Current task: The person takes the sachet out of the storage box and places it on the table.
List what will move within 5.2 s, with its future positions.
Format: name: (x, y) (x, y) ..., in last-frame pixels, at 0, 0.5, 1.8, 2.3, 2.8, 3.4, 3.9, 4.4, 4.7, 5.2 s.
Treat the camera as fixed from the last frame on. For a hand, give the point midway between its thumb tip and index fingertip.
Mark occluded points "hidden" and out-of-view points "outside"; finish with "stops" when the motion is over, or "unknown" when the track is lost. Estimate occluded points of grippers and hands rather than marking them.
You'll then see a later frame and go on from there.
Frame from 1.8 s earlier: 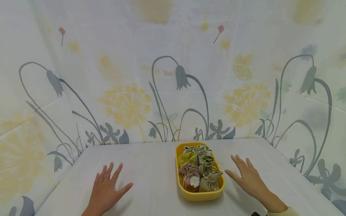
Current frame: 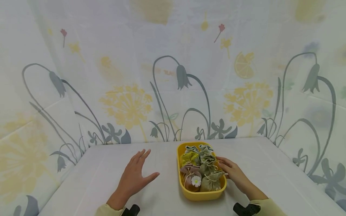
pink sachet with daisy: (192, 179) (192, 179) (192, 179) (193, 180) (193, 179) (192, 173) (190, 166) (181, 159) (174, 155) (169, 150)
left hand: (156, 160) (168, 161) (188, 166) (193, 168) (191, 166) (190, 160) (187, 153) (178, 145) (173, 141) (167, 137)

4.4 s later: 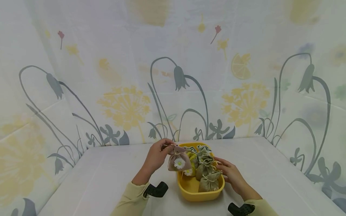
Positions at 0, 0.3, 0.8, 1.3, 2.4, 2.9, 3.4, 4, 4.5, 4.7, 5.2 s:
pink sachet with daisy: (178, 160) (172, 155) (167, 151) (161, 150) (159, 157) stops
left hand: (176, 145) (171, 142) (165, 138) (160, 138) (158, 147) (155, 149) (157, 152) (167, 153) (177, 153) (181, 153) (186, 154)

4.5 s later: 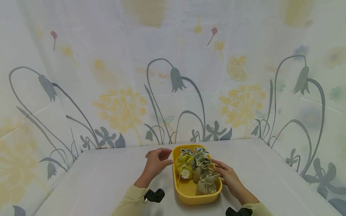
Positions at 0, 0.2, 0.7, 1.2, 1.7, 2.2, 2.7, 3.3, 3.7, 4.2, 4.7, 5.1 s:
yellow-green sachet with daisy: (185, 167) (185, 167) (185, 167) (186, 168) (186, 165) (185, 158) (179, 156) (159, 158) (146, 160) (135, 158) (134, 157) (138, 161)
left hand: (174, 155) (178, 155) (183, 157) (187, 158) (185, 154) (183, 146) (177, 144) (158, 146) (143, 149) (134, 147) (132, 147) (135, 151)

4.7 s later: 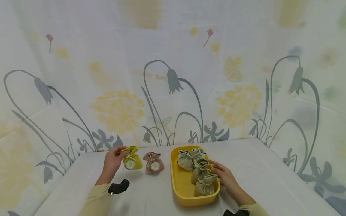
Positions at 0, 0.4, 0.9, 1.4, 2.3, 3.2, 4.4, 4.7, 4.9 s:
left hand: (130, 149) (133, 153) (134, 154) (129, 154) (151, 155) (167, 150) (188, 154) (187, 153) (184, 151)

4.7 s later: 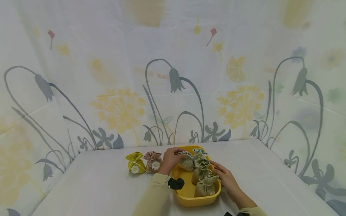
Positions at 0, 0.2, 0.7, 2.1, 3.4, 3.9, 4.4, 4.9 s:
pale mint sachet: (187, 161) (185, 161) (182, 159) (153, 170) (150, 174) stops
left hand: (187, 153) (185, 151) (182, 147) (154, 154) (148, 158) (155, 159) (165, 160) (178, 160)

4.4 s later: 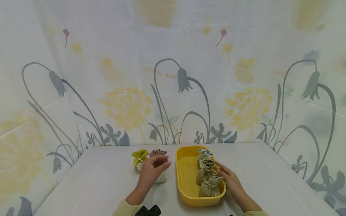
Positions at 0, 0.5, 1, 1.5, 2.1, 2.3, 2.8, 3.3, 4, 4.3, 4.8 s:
olive sachet with daisy: (210, 187) (210, 187) (210, 187) (210, 187) (211, 187) (211, 185) (207, 180) (196, 171) (168, 167) (161, 172) (156, 180)
left hand: (171, 158) (184, 159) (196, 162) (211, 171) (218, 179) (215, 177) (207, 167) (196, 157) (168, 154) (160, 159) (155, 167)

